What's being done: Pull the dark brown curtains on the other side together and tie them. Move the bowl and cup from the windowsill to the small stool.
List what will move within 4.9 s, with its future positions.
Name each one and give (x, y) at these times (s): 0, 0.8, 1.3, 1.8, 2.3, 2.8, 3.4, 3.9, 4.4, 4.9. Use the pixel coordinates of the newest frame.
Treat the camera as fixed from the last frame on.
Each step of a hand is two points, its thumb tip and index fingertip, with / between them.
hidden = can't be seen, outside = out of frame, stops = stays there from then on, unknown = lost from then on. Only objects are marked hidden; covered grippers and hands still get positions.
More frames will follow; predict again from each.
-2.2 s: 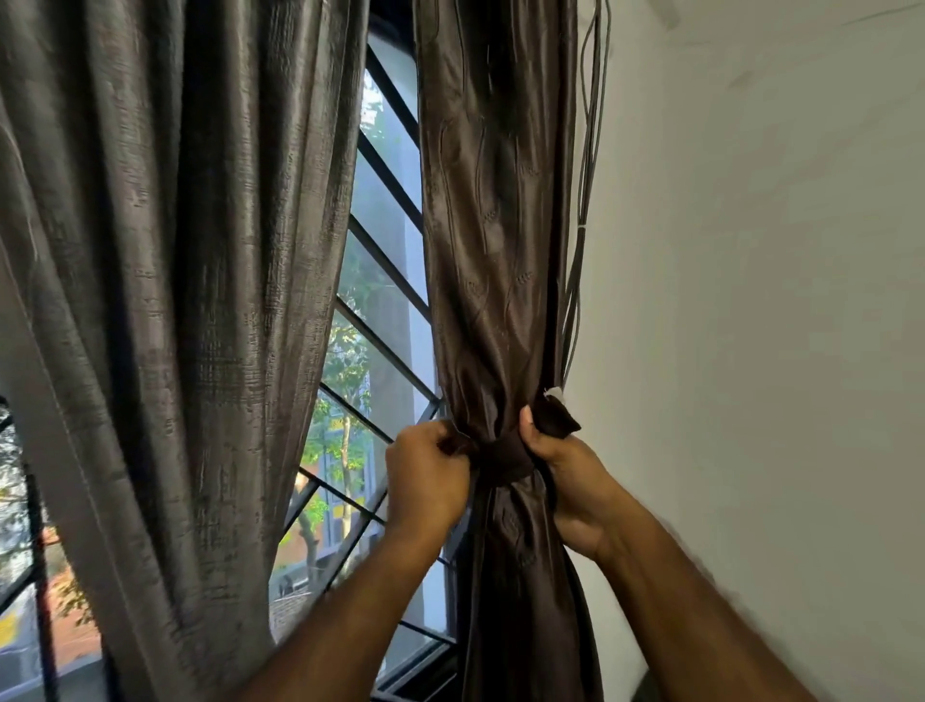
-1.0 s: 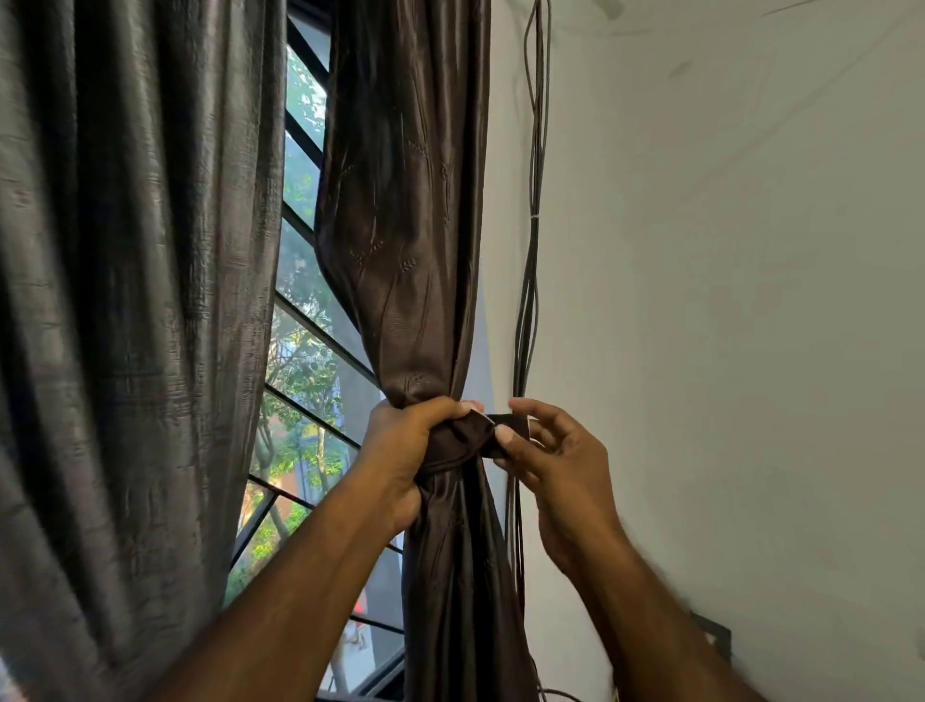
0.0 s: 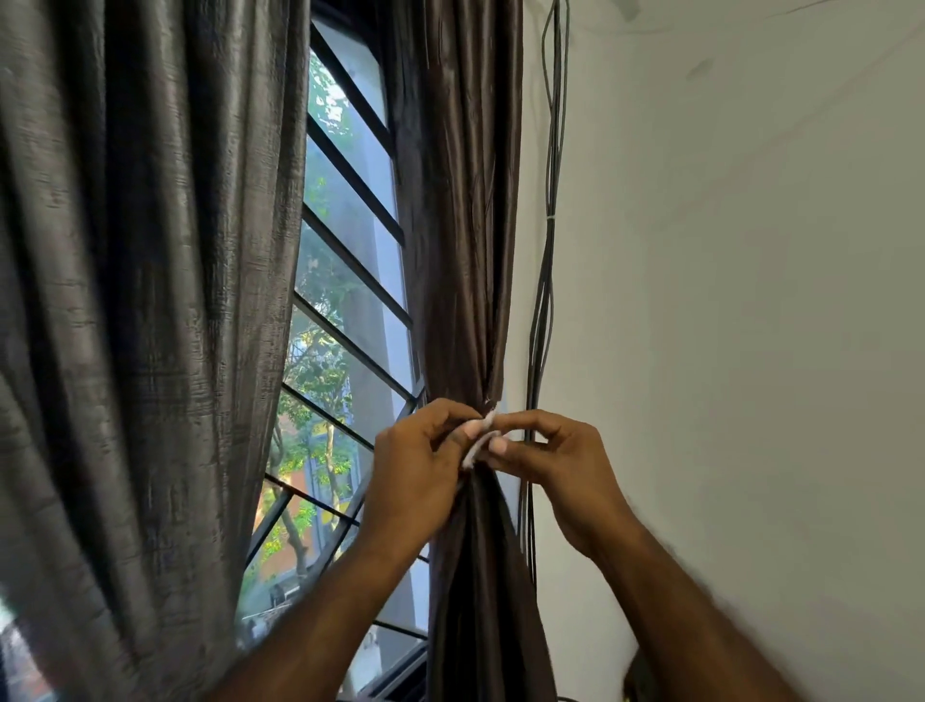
dark brown curtain: (462, 340) (469, 341) (469, 343) (491, 337) (502, 334) (501, 339) (491, 358) stops
dark brown fabric tieback: (481, 439) (489, 426) (492, 427) (491, 422) (503, 422) (506, 427) (494, 437) (494, 437) (494, 437) hidden
left hand: (472, 418)/(483, 418) (474, 428)/(483, 423) (483, 459)/(495, 432) (506, 432)/(496, 412) (524, 435)/(503, 419) (523, 441)/(491, 407) (474, 446)/(467, 419) (405, 466)/(426, 463) outside outside
right hand: (497, 441)/(489, 424) (500, 423)/(494, 421) (494, 405)/(490, 415) (506, 413)/(506, 402) (525, 419)/(517, 417) (526, 411)/(520, 406) (541, 402)/(524, 394) (494, 390)/(478, 380) outside outside

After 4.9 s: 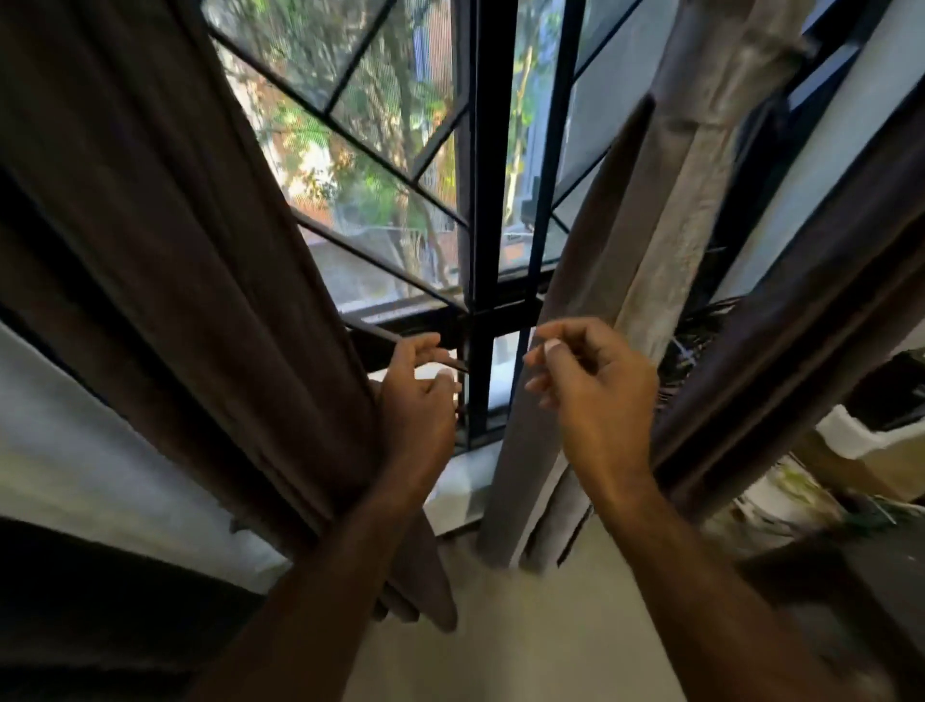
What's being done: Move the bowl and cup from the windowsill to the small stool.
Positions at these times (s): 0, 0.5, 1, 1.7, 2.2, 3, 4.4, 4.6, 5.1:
small white bowl: hidden (418, 485) (417, 485) (496, 497) outside outside outside stops
left hand: (440, 374)/(442, 339) (406, 493)/(396, 479) (396, 483)/(398, 479) (467, 490)/(474, 486) (907, 514)/outside outside (675, 416)/(657, 379) (622, 401)/(595, 383) (541, 463)/(506, 447)
right hand: (555, 342)/(537, 336) (453, 483)/(453, 480) (432, 475)/(432, 473) (528, 497)/(519, 501) outside outside (741, 405)/(721, 408) (689, 417)/(673, 421) (566, 447)/(591, 433)

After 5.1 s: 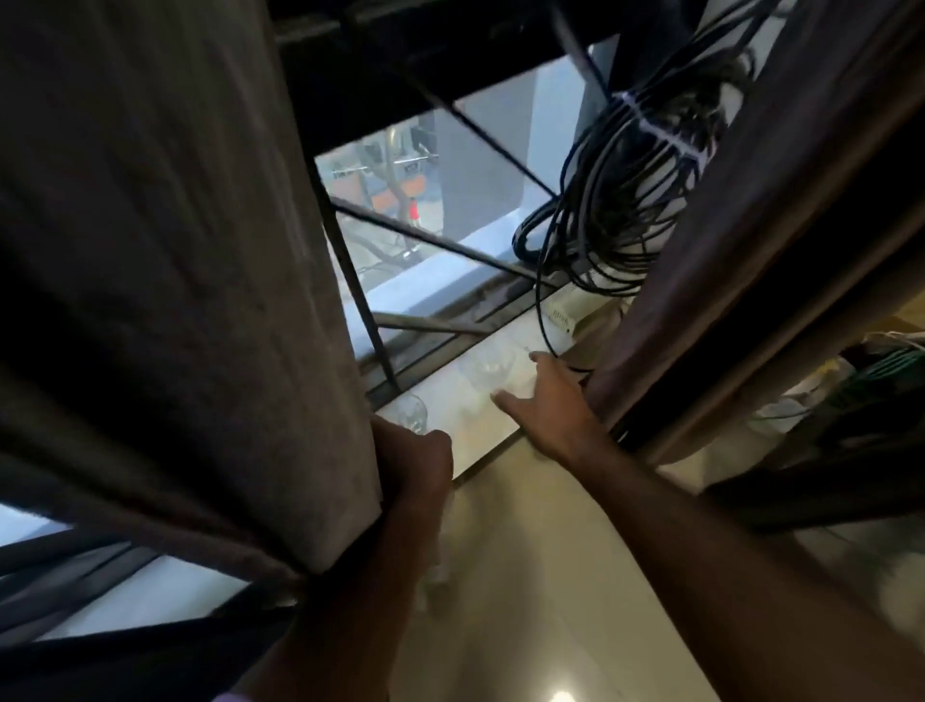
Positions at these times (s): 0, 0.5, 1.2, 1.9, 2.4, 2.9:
clear glass cup: (406, 415) (406, 415) (440, 423) outside outside outside
clear glass cup: (496, 366) (496, 366) (528, 394) hidden outside outside
left hand: (452, 436)/(384, 421) (424, 448)/(374, 449) (471, 448)/(427, 431) unknown
right hand: (492, 392)/(530, 353) (460, 380)/(504, 336) (505, 406)/(544, 369) unknown

